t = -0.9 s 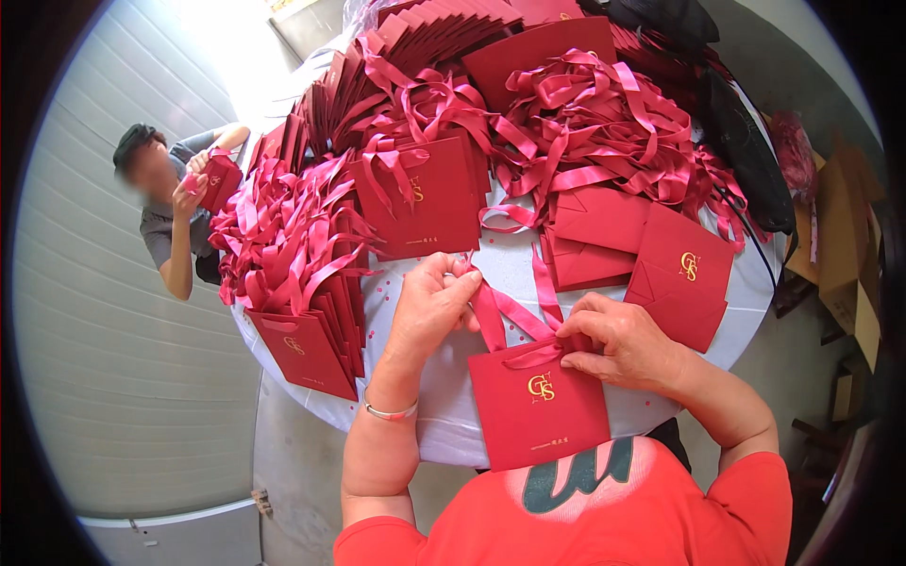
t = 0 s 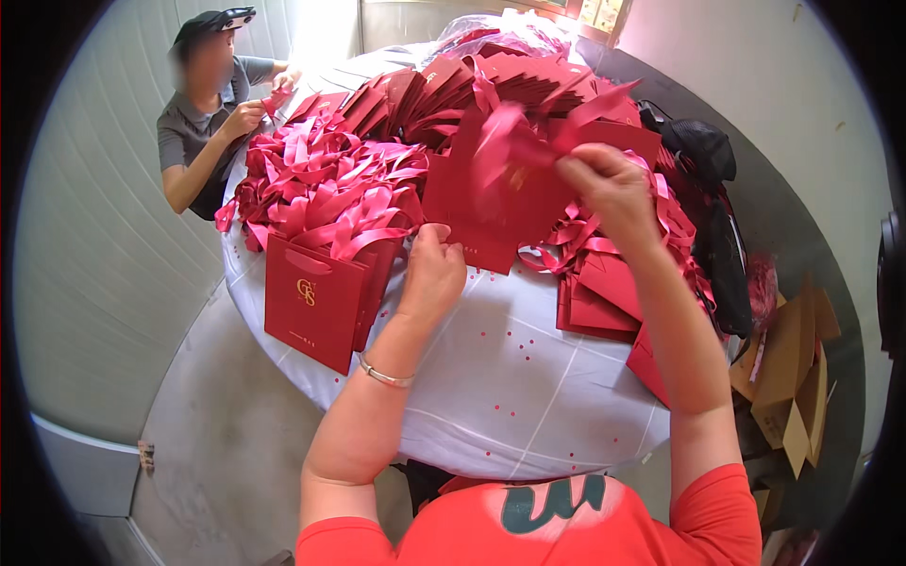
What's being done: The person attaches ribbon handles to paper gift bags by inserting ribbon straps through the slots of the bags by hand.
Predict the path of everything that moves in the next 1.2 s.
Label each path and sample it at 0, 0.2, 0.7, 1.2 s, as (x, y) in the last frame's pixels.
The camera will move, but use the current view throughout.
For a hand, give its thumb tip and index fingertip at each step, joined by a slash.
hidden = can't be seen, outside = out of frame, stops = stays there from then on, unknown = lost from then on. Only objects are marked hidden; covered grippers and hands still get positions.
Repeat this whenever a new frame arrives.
red paper gift bag with pink ribbon handles: (515, 177) (476, 217) (469, 216) (469, 216)
left hand: (454, 243)/(442, 228) (450, 248)/(425, 224) (489, 288)/(460, 241) (511, 323)/(503, 273)
right hand: (561, 164)/(562, 161) (508, 191)/(510, 183) (587, 256)/(590, 235) (619, 330)/(636, 282)

